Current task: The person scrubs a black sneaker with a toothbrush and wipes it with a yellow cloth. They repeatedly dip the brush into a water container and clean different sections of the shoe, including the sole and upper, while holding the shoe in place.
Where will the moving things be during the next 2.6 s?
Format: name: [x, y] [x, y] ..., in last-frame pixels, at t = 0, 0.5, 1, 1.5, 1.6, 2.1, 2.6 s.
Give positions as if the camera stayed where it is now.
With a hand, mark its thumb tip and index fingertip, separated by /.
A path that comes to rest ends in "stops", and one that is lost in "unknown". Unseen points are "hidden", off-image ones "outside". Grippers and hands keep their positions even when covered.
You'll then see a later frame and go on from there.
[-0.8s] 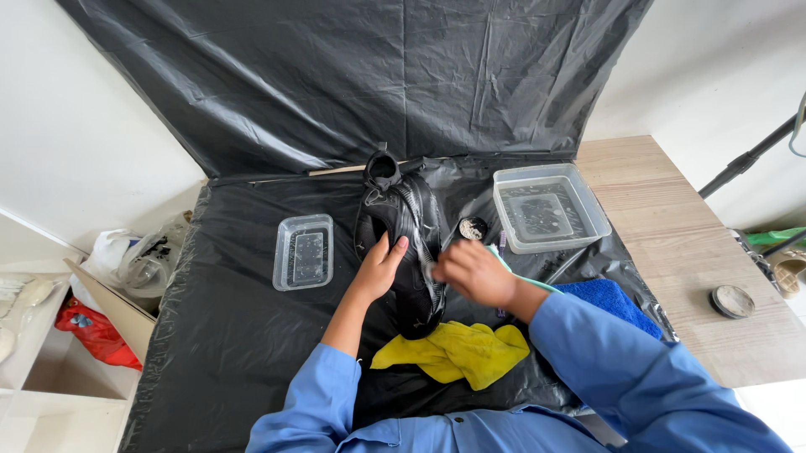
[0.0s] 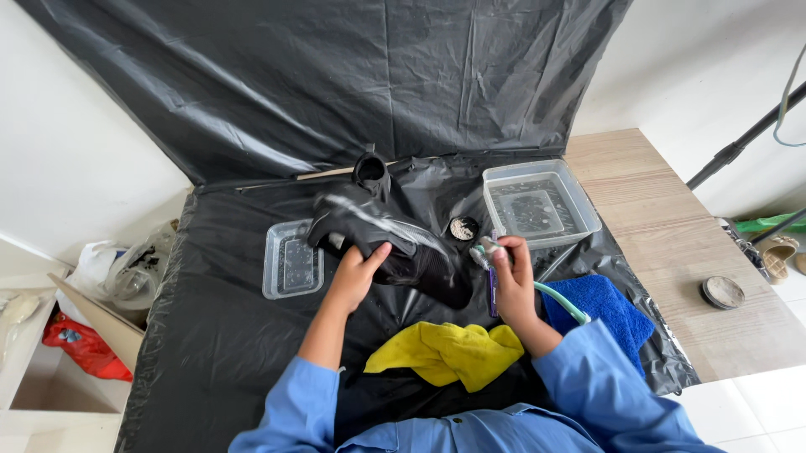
soapy black sneaker: [390, 248] [399, 283] [394, 295] [397, 288] stops
small soapy green sponge: [489, 249] [507, 219] [490, 229] [439, 252] [470, 229] [459, 228] [461, 220]
left hand: [390, 251]/[385, 240] [428, 303]/[411, 275] [448, 310]/[432, 291] [440, 310]/[431, 273] [442, 310]/[434, 277] [441, 302]/[435, 268] [437, 303]/[432, 276]
right hand: [503, 257]/[500, 253] [524, 224]/[522, 221] [490, 234]/[493, 237] [441, 270]/[446, 269] [479, 242]/[475, 243] [469, 241]/[462, 248] [463, 237]/[464, 238]

